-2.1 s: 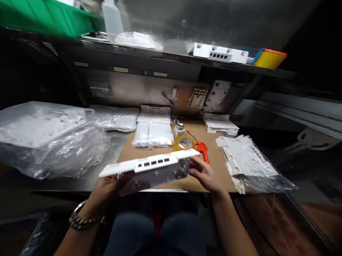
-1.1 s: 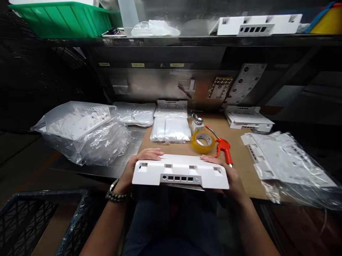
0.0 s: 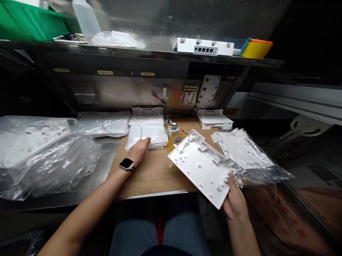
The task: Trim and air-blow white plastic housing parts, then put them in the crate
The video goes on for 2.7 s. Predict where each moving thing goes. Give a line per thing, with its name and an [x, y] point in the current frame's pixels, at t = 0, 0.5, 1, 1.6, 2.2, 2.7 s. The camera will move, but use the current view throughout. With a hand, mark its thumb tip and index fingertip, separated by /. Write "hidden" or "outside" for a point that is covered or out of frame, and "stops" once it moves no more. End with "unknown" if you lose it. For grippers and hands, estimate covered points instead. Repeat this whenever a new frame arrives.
white plastic housing: [204, 167] [204, 167] [170, 150] [176, 151] [174, 150] [178, 160]
left hand: [150, 143]/[151, 141] [150, 136]/[146, 135] [155, 140]/[152, 137] [149, 124]/[153, 120] [157, 134]/[162, 128] [156, 136]/[170, 127]
right hand: [229, 172]/[223, 167] [228, 172]/[221, 166] [182, 161]/[179, 164] [188, 164]/[185, 164] [185, 168]/[181, 165] [190, 165]/[186, 165]

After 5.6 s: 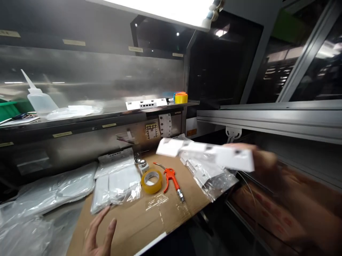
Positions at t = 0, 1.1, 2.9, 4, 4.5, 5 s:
white plastic housing: [206, 153] [106, 239] hidden [98, 234] [105, 233] [107, 239]
small white wipe: hidden hidden [137, 197] [152, 193] [154, 191] [155, 189]
left hand: [112, 216]/[104, 204] outside/[31, 251] unknown
right hand: [242, 150]/[235, 147] [151, 216]/[148, 205] [135, 198]/[135, 192] [150, 192]/[149, 192] [149, 198]/[149, 196] [151, 198]/[151, 199]

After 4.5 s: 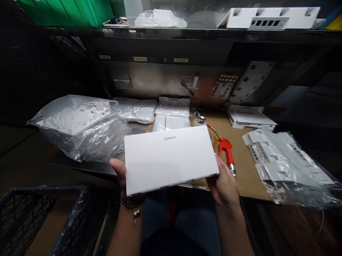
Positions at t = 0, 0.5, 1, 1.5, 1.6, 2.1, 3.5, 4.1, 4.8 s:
white plastic housing: [171, 159] [169, 163] [178, 158] [190, 156] [188, 151] [172, 147] [153, 150] [153, 158] [161, 175]
small white wipe: [227, 154] [229, 153] [231, 152] [238, 157] [239, 160] [210, 156] [212, 157] [209, 147] [206, 136]
right hand: [215, 156]/[209, 153] [220, 158]/[213, 157] [235, 147]/[227, 148] [242, 154]/[231, 155] [243, 157]/[233, 156] [209, 161]/[209, 152] [214, 158]/[213, 156] [204, 162]/[201, 161] [208, 138]/[205, 136]

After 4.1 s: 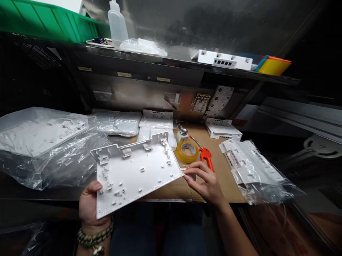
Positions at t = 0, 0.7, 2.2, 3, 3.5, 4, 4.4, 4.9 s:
white plastic housing: [137, 174] [145, 192] [162, 184] [94, 241] outside [69, 255] [68, 255] [93, 237]
red air blow gun: [206, 154] [206, 154] [206, 154] [206, 155] [204, 182] [154, 239] [154, 241] outside
small white wipe: [191, 159] [187, 149] hidden hidden hidden hidden hidden hidden
left hand: [100, 187]/[117, 155] [109, 208]/[124, 167] [156, 194]/[150, 157] unknown
right hand: [187, 173]/[185, 172] [190, 150]/[187, 148] [169, 153]/[164, 151] [207, 167]/[212, 163] [203, 190]/[189, 189] outside/[157, 248] outside/[158, 248] outside

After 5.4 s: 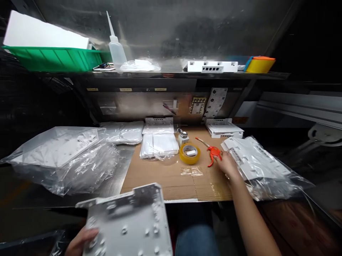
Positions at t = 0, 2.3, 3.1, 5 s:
white plastic housing: [127, 222] hidden [203, 170] outside
clear plastic bag: hidden [160, 142] [159, 144] [66, 158]
left hand: [100, 226]/[108, 208] [170, 157]/[167, 155] [168, 145]/[174, 143] [64, 166]/[59, 161]

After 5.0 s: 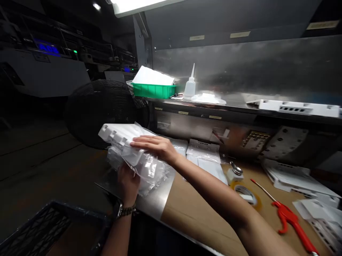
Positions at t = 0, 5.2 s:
white plastic housing: [127, 139] [145, 152]
left hand: [139, 167]/[137, 161] [163, 198]/[162, 190]
right hand: [144, 151]/[132, 148] [240, 169]/[238, 170]

